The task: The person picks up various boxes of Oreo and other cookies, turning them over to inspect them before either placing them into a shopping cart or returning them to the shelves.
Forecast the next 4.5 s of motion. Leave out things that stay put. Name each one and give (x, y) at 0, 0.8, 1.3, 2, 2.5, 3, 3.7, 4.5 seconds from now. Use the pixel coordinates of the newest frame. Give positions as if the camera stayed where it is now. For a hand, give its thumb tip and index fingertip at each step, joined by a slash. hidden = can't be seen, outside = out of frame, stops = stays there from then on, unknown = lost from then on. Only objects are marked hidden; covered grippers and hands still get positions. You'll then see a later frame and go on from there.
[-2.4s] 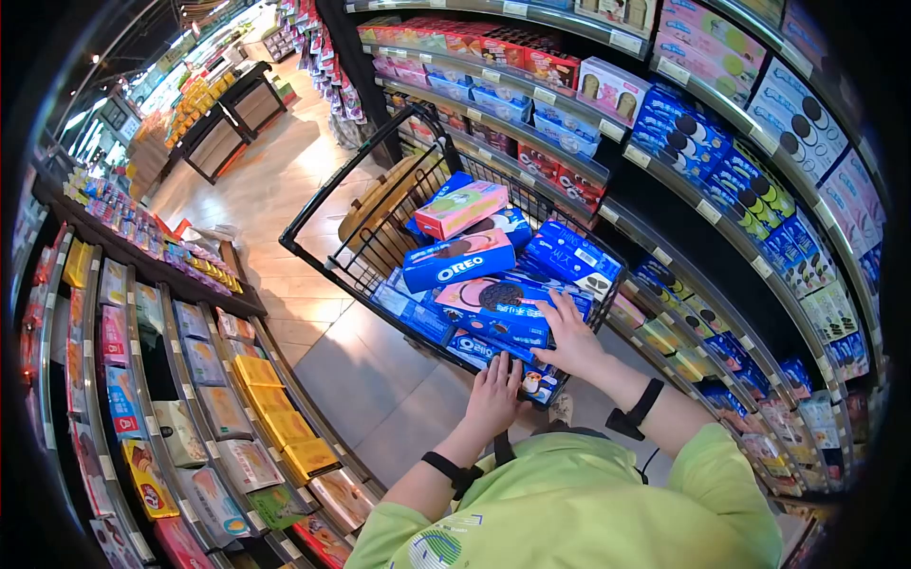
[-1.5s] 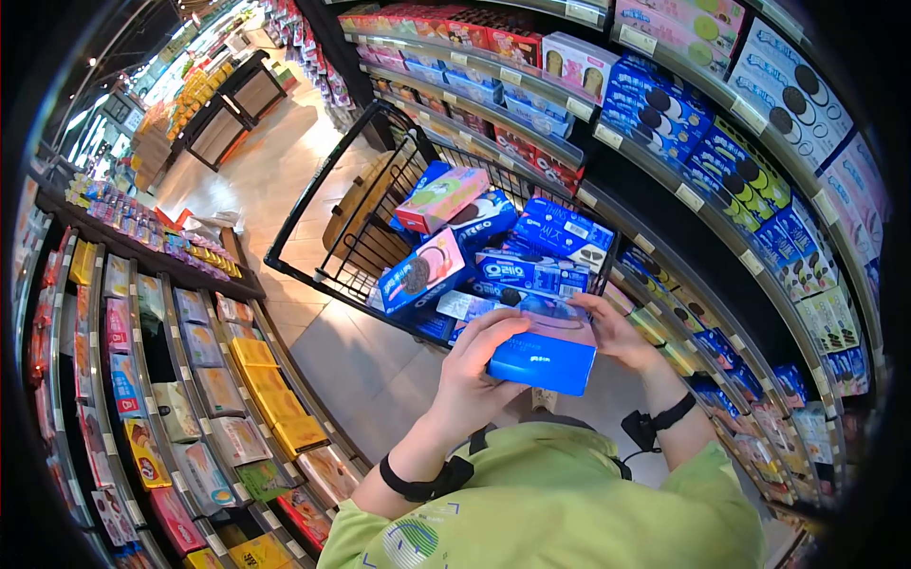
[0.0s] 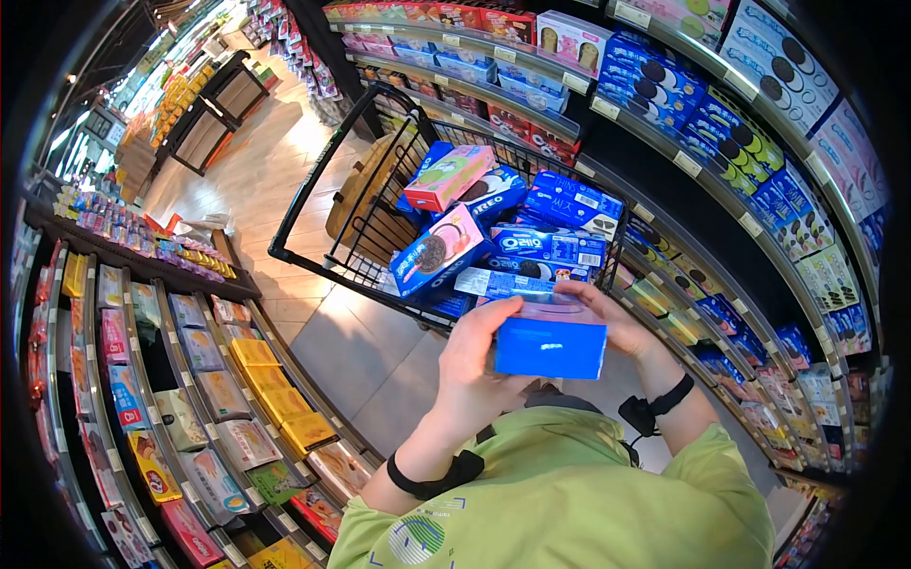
blue and pink strawberry Oreo box: (547, 334) (531, 294) (517, 297) (536, 284) (496, 342) (469, 326) (458, 320) (465, 289)
blue and pink strawberry Oreo box: (440, 252) (440, 252) (440, 252) (440, 252) (440, 252) (440, 252) (435, 251) (548, 243)
left hand: (539, 370)/(512, 307) (448, 344)/(446, 293) (431, 311)/(451, 312) (424, 292)/(466, 311) (413, 342)/(437, 338) (413, 366)/(410, 345) (423, 360)/(409, 349) (454, 324)/(412, 308)
right hand: (575, 326)/(561, 286) (610, 280)/(592, 241) (584, 296)/(592, 254) (597, 271)/(594, 239) (551, 336)/(541, 293) (547, 307)/(518, 277) (483, 247)/(451, 231) (617, 280)/(606, 229)

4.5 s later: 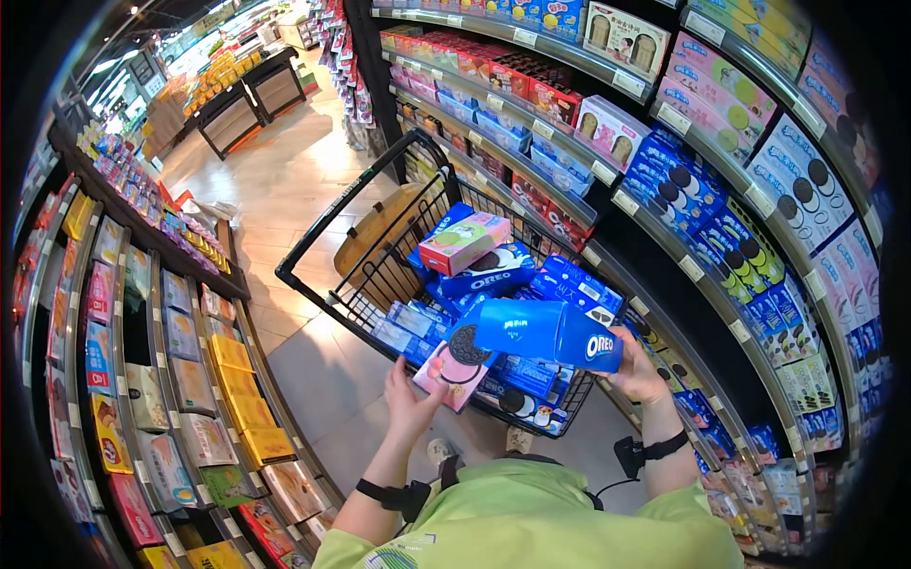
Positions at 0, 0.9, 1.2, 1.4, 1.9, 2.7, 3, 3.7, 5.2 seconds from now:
blue and pink strawberry Oreo box: (461, 358) (487, 350) (487, 350) (487, 350) (487, 350) (487, 350) (487, 350) (487, 350) (482, 371)
blue and pink strawberry Oreo box: (548, 333) (475, 402) (463, 407) (453, 382) (441, 399) (443, 390) (444, 387) (546, 326) (581, 336)
left hand: (444, 388)/(405, 364) (411, 363)/(447, 370) (413, 369)/(452, 374) (399, 379)/(424, 362) (381, 385)/(409, 358) (389, 374)/(422, 356) (388, 371)/(420, 353) (413, 394)/(399, 342) (471, 398)/(464, 362)
right hand: (606, 380)/(605, 330) (512, 445)/(508, 369) (500, 453)/(498, 380) (499, 454)/(522, 355) (499, 452)/(478, 408) (494, 439)/(479, 392) (500, 434)/(481, 383) (587, 363)/(613, 320) (619, 370)/(642, 336)

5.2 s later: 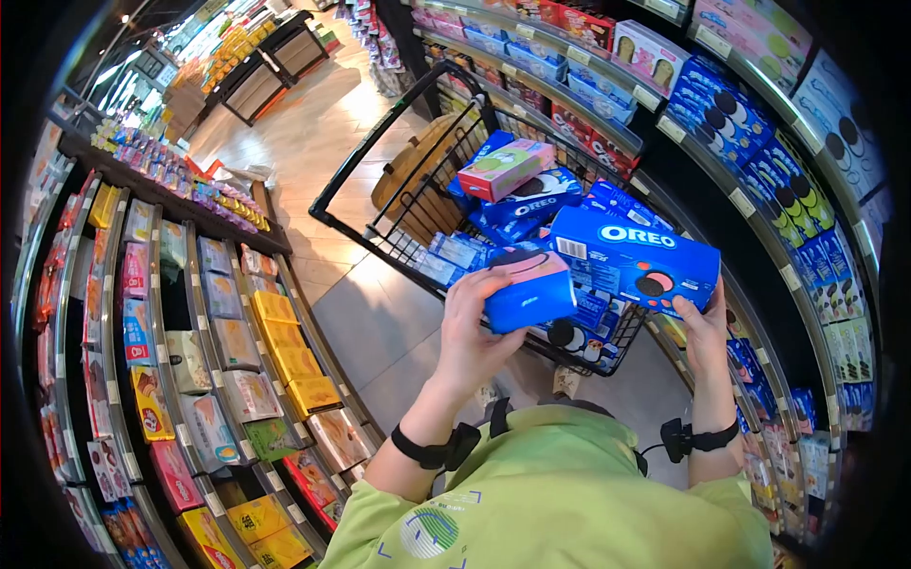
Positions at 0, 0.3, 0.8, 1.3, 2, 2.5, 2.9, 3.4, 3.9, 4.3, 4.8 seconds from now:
blue and pink strawberry Oreo box: (528, 286) (542, 287) (516, 318) (501, 327) (501, 327) (501, 327) (501, 327) (518, 293) (527, 296) (571, 306) (613, 379)
blue and pink strawberry Oreo box: (635, 257) (635, 251) (552, 287) (534, 290) (496, 320) (485, 299) (481, 279) (606, 230) (642, 252) (647, 265) (697, 368)
left hand: (517, 323)/(508, 280) (520, 351)/(525, 329) (495, 360)/(498, 323) (484, 314)/(461, 280) (444, 289)/(473, 290) (437, 294)/(436, 275) (458, 311)/(396, 274) (481, 325)/(457, 326) (510, 337)/(519, 336) (577, 359)/(570, 345) (603, 436)/(591, 397)
right hand: (676, 297)/(698, 263) (664, 302)/(697, 267) (595, 340)/(580, 322) (579, 342)/(567, 312) (526, 357)/(515, 306) (540, 334)/(557, 259) (560, 319)/(563, 274) (656, 268)/(657, 258) (688, 283)/(686, 269) (683, 307)/(676, 292) (694, 422)/(703, 374)

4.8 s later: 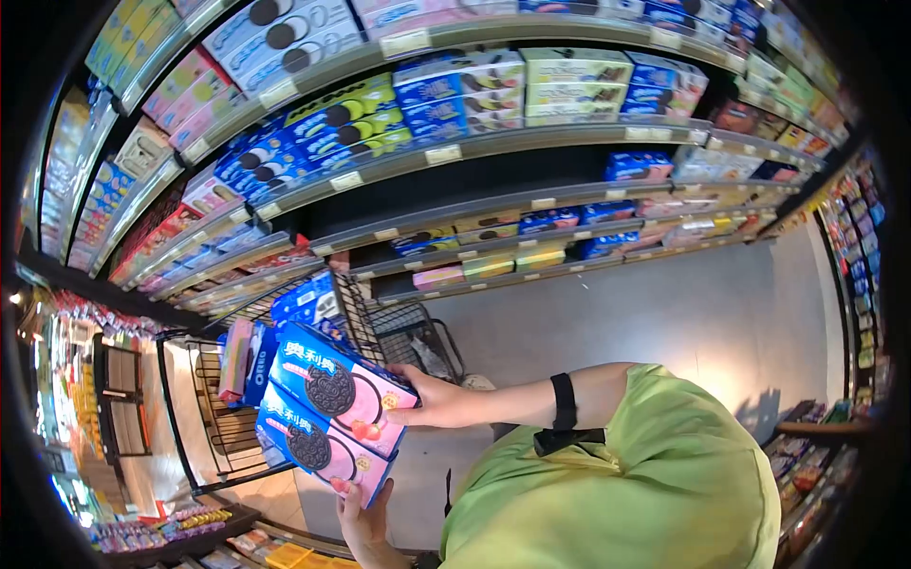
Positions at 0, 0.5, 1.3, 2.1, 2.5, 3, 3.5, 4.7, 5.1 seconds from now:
blue and pink strawberry Oreo box: (322, 450) (477, 483) (698, 391) (721, 408) (715, 428) (713, 432) (727, 411) (660, 275) (652, 262)
blue and pink strawberry Oreo box: (342, 388) (533, 439) (742, 357) (750, 373) (746, 392) (753, 394) (759, 376) (697, 237) (679, 225)
left hand: (353, 488)/(344, 464) (496, 524)/(486, 502) (711, 419)/(700, 415) (732, 431)/(719, 428) (729, 452)/(717, 448) (726, 457)/(716, 451) (739, 435)/(728, 431) (682, 289)/(664, 290) (685, 267)/(666, 270)
right hand: (386, 421)/(385, 365) (573, 471)/(566, 425) (762, 375)/(747, 363) (769, 380)/(753, 379) (765, 397)/(750, 391) (771, 398)/(757, 392) (777, 382)/(761, 378) (723, 248)/(702, 250) (711, 239)/(682, 237)

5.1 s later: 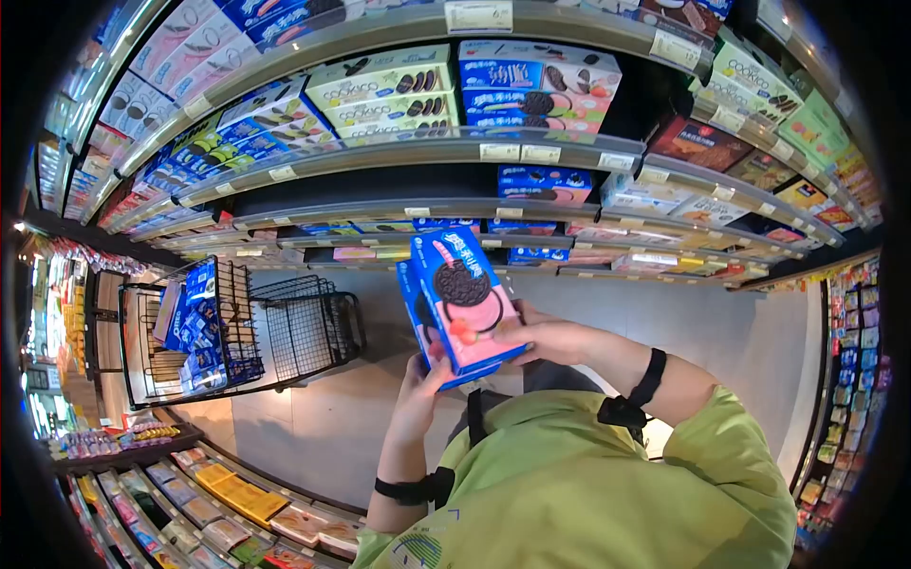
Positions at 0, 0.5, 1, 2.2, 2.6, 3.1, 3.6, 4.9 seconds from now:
blue and pink strawberry Oreo box: (427, 330) (460, 299) (496, 257) (454, 307) (450, 326) (447, 313) (461, 279) (492, 314)
blue and pink strawberry Oreo box: (468, 299) (503, 269) (505, 302) (493, 348) (489, 362) (483, 354) (498, 310) (525, 277)
left hand: (442, 357)/(443, 345) (497, 347)/(472, 324) (518, 344)/(510, 313) (496, 369)/(488, 349) (491, 381)/(482, 362) (482, 373)/(481, 355) (505, 347)/(484, 322) (501, 326)/(499, 325)
right hand: (497, 335)/(492, 309) (549, 314)/(515, 285) (571, 324)/(540, 298) (558, 215)/(549, 180) (555, 181)/(552, 159) (561, 173)/(562, 152) (511, 298)/(505, 289) (519, 258)/(513, 281)

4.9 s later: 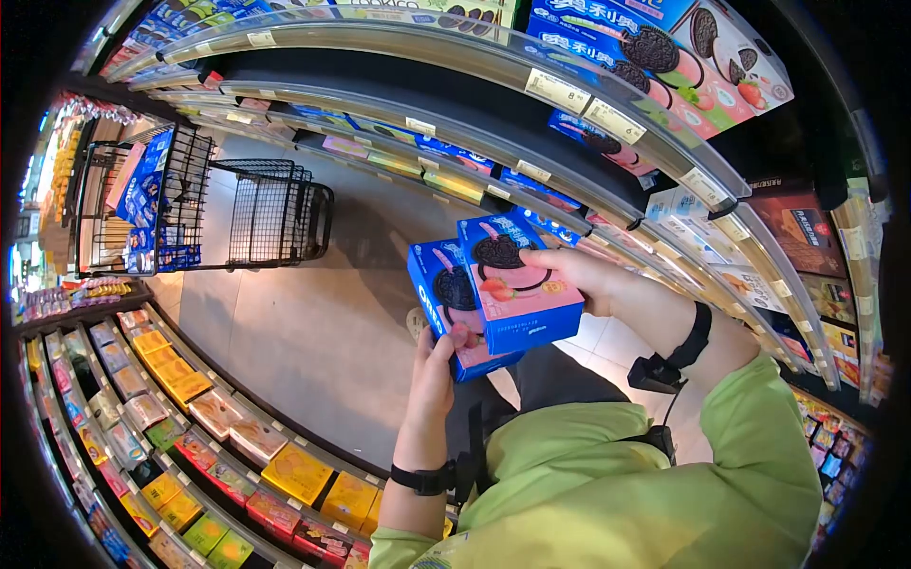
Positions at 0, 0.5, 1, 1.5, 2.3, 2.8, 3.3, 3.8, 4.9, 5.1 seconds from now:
blue and pink strawberry Oreo box: (454, 306) (458, 301) (461, 312) (464, 311) (462, 311) (429, 236) (409, 253) (403, 259) (415, 249) (414, 246)
blue and pink strawberry Oreo box: (518, 277) (524, 272) (602, 155) (593, 153) (592, 152) (474, 309) (456, 345) (447, 346) (454, 337) (458, 334)
left hand: (459, 331)/(458, 322) (460, 325)/(461, 319) (452, 341)/(450, 329) (455, 343)/(453, 331) (453, 348)/(450, 330) (459, 341)/(448, 303) (438, 373)/(440, 337) (429, 372)/(435, 342) (436, 364)/(441, 332) (438, 361)/(441, 330)
right hand: (521, 250)/(501, 274) (529, 249)/(510, 267) (610, 186)/(619, 142) (606, 183)/(609, 138) (607, 184)/(612, 140) (504, 317)/(492, 285) (622, 159)/(635, 137) (610, 137)/(618, 144) (629, 137)/(640, 129) (637, 135)/(648, 124)

